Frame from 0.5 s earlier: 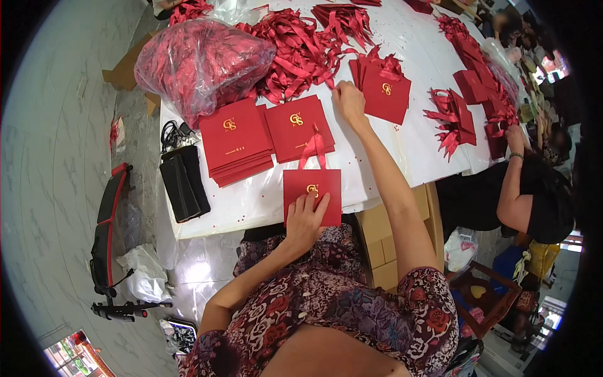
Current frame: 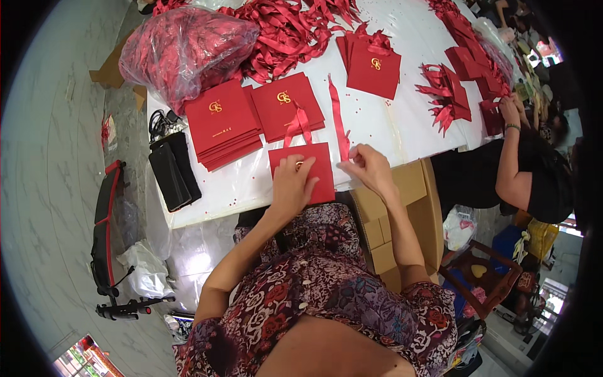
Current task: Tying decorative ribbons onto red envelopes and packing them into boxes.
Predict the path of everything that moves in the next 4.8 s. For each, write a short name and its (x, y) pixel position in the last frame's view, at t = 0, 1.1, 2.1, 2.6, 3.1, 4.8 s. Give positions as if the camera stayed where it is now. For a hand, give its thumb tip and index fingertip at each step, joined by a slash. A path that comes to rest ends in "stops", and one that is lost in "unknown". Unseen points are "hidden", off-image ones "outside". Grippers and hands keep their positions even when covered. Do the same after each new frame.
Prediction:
red satin ribbon: (337, 119) (331, 122) (338, 134) (339, 168) (327, 158) (337, 156)
left hand: (317, 180)/(312, 158) (312, 162)/(310, 150) (315, 165)/(320, 158) (315, 161)/(308, 157) (322, 159)/(314, 150) (291, 162)/(292, 156)
right hand: (347, 159)/(355, 156) (319, 158)/(323, 154) (320, 154)/(322, 159) (334, 134)/(337, 137) (324, 156)/(329, 163) (303, 166)/(310, 167)

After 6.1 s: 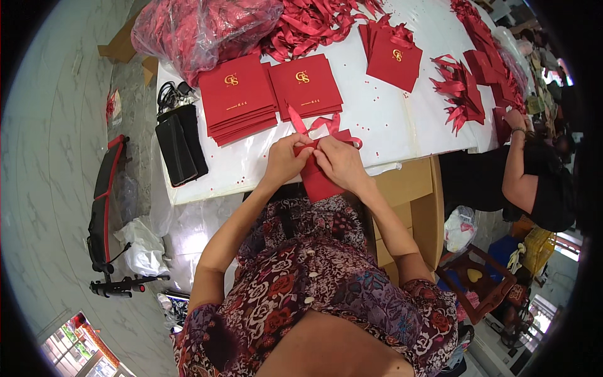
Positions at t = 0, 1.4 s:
red satin ribbon: (351, 140) (335, 171)

